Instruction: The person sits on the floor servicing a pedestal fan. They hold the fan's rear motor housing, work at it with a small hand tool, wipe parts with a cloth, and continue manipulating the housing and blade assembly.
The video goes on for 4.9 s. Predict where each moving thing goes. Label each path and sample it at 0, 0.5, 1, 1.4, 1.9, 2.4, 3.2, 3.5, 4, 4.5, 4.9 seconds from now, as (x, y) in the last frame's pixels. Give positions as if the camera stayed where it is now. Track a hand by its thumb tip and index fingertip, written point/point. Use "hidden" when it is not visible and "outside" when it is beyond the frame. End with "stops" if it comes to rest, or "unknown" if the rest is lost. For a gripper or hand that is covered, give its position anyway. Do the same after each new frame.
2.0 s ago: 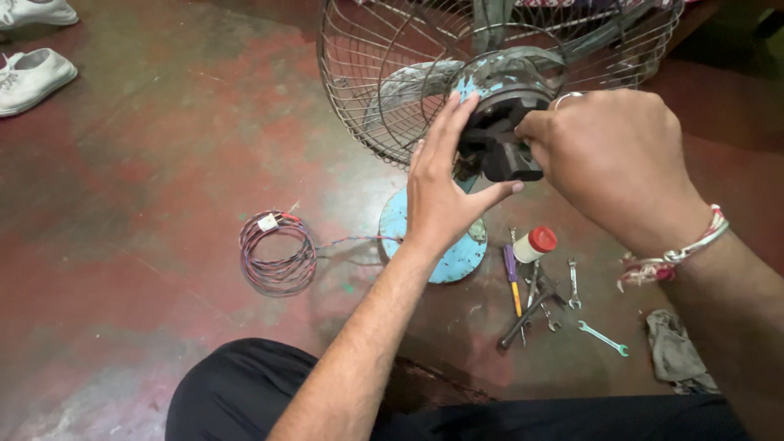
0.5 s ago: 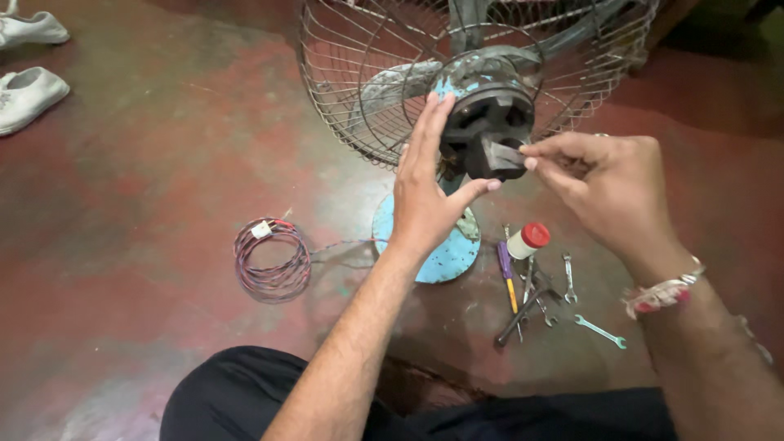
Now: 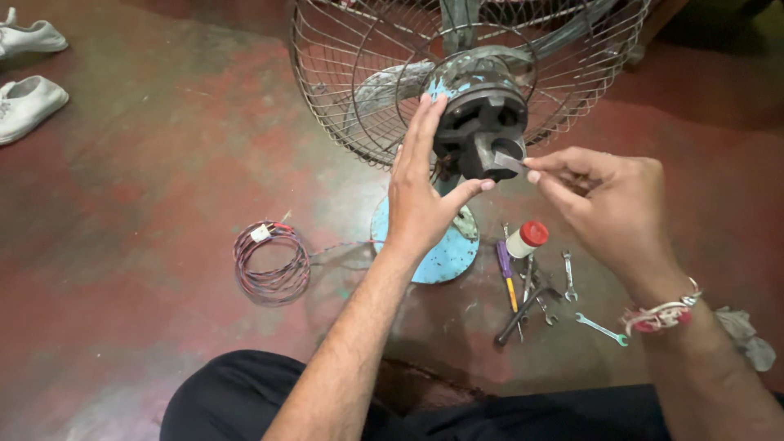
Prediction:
thin flat metal blade: (512, 163) (533, 151) (528, 138) (535, 137) (530, 136) (534, 161) (524, 154) (522, 156) (518, 159) (510, 159) (503, 158)
right hand: (537, 176)/(533, 157) (549, 160)/(548, 143) (541, 144)/(542, 126) (552, 143)/(550, 127) (544, 141)/(542, 126) (550, 167)/(550, 150) (538, 167)/(543, 153) (536, 171)/(537, 153) (532, 176)/(533, 156) (525, 181)/(526, 164) (519, 177)/(517, 158)

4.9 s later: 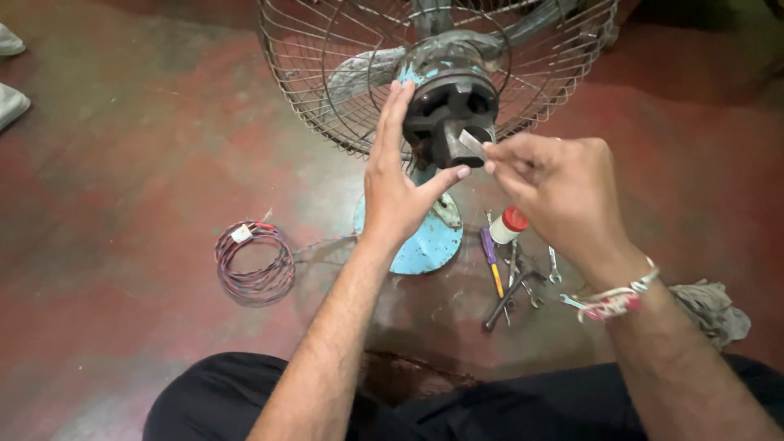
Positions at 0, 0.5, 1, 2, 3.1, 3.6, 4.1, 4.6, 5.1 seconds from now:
thin flat metal blade: (475, 146) (470, 147) (482, 146) (491, 153) (464, 281) (455, 296) (455, 296) (455, 296) hidden
grey cloth rag: (708, 312) (708, 312) (708, 312) (708, 312) (708, 312) (708, 312) (708, 312) (725, 312) (739, 295)
left hand: (467, 175)/(406, 83) (465, 175)/(403, 81) (466, 176)/(405, 83) (466, 174)/(404, 83) (471, 294)/(458, 290) (461, 294)/(446, 286) (591, 302)/(590, 280) (630, 320)/(652, 303) (624, 296)/(624, 287)
right hand: (493, 164)/(491, 145) (490, 165)/(490, 146) (499, 162)/(501, 144) (510, 170)/(509, 152) (461, 270)/(461, 271) (473, 278)/(479, 276) (626, 265)/(634, 259) (687, 316)/(698, 302) (682, 287)/(707, 282)

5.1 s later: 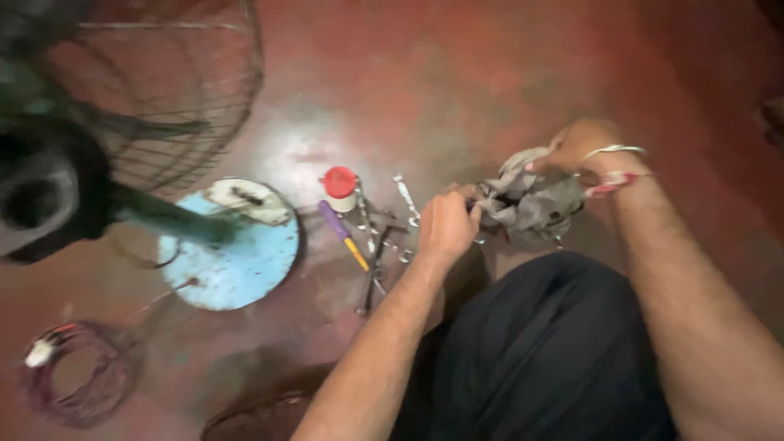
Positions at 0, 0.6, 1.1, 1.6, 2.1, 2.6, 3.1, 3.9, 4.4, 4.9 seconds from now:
grey cloth rag: (532, 200) hidden hidden hidden hidden hidden hidden hidden hidden outside
blue pedestal fan: (55, 178) (55, 178) (55, 178) (55, 178) outside outside outside outside outside outside
left hand: (476, 210)/(475, 199) (14, 111)/(45, 102) outside outside (64, 189)/(52, 165) outside (53, 237)/(18, 193) outside (56, 318)/outside (8, 249)/outside

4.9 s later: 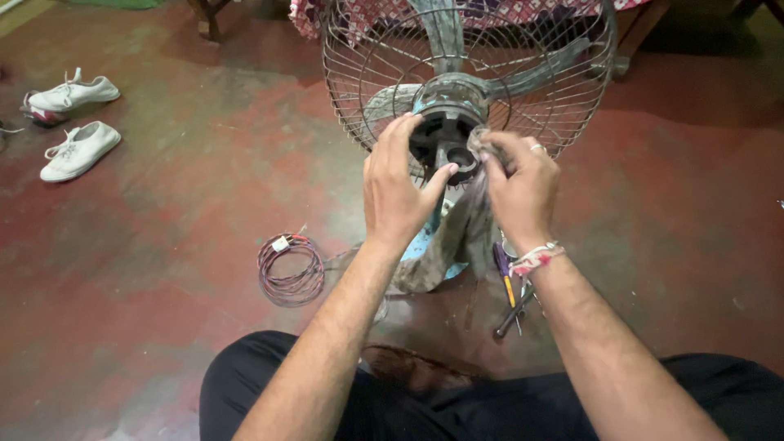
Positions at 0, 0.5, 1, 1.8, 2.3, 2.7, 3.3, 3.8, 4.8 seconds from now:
grey cloth rag: (463, 223) (464, 231) (457, 235) (486, 235) (460, 239) (475, 240) (423, 248) (418, 296) (393, 307)
blue pedestal fan: (448, 120) (450, 122) (452, 119) (448, 125) (448, 123) (448, 119) (442, 157) stops
left hand: (453, 168)/(416, 116) (455, 171)/(419, 107) (457, 181)/(425, 107) (468, 193)/(428, 115) (450, 183)/(429, 116) (461, 187)/(428, 114) (432, 215)/(422, 201) (421, 278)/(415, 266) (452, 313)/(453, 310)
right hand: (485, 155)/(487, 138) (483, 159)/(484, 141) (480, 166)/(472, 147) (511, 150)/(503, 133) (479, 172)/(459, 162) (494, 159)/(486, 142) (441, 197)/(444, 179) (477, 280)/(482, 277) (476, 302)/(484, 301)

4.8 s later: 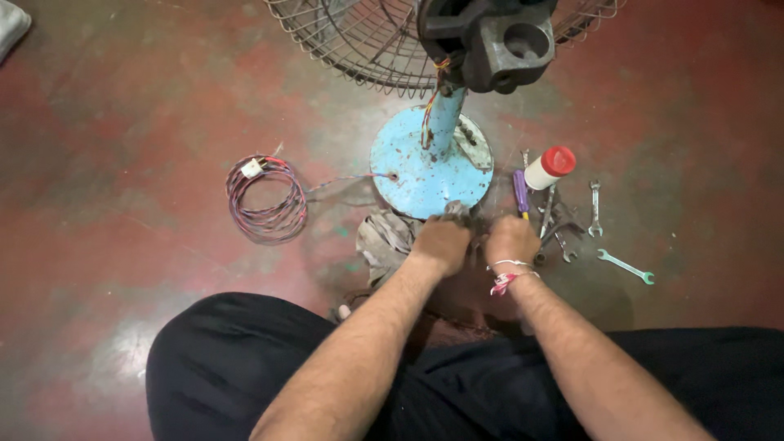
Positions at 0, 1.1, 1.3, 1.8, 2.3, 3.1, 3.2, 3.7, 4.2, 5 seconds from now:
thin flat metal blade: (480, 240) (484, 236) (484, 231) (487, 216) hidden hidden hidden (485, 226) (585, 60) outside
grey cloth rag: (390, 241) (392, 245) (392, 244) (387, 240) (392, 243) (390, 245) (389, 243) (386, 242) (423, 244) (423, 244)
blue pedestal fan: (480, 37) (480, 37) (480, 37) (480, 37) (480, 37) (480, 37) (480, 37) (480, 37) (480, 37) outside
left hand: (459, 250)/(459, 246) (464, 256)/(470, 244) (462, 255)/(465, 249) (473, 235)/(471, 221) (461, 265)/(453, 252) (464, 255)/(456, 251) (464, 263)/(455, 253) (466, 237)/(459, 232) (409, 74)/(391, 52) (524, 70)/outside
right hand: (486, 236)/(495, 234) (488, 236)/(496, 233) (489, 237)/(496, 234) (501, 223)/(500, 219) (502, 230)/(503, 236) (490, 236)/(497, 239) (484, 243)/(495, 244) (484, 234)/(494, 235) (586, 95)/(596, 63) (581, 37)/outside

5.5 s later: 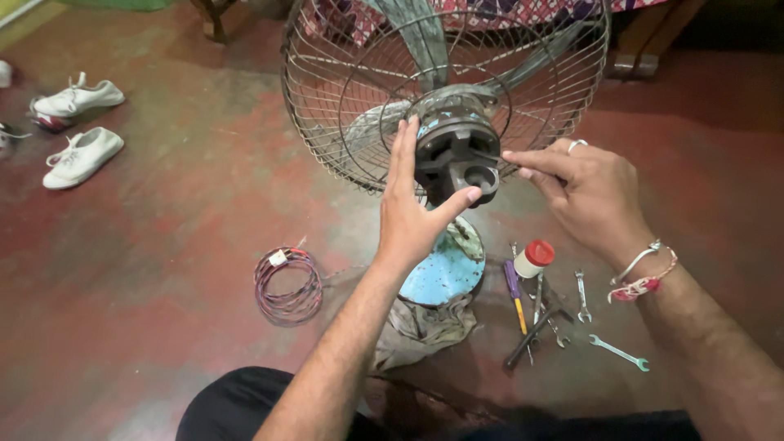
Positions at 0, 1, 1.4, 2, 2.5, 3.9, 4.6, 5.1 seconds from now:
thin flat metal blade: (490, 157) (504, 172) (489, 165) (483, 163) stops
left hand: (477, 194)/(409, 116) (457, 201)/(408, 119) stops
right hand: (522, 172)/(508, 155) (543, 182)/(516, 168) (538, 178)/(507, 167) (526, 181)/(502, 163) (527, 178)/(500, 164) (519, 186)/(495, 170) (523, 181)/(502, 165) (526, 179)/(497, 167)

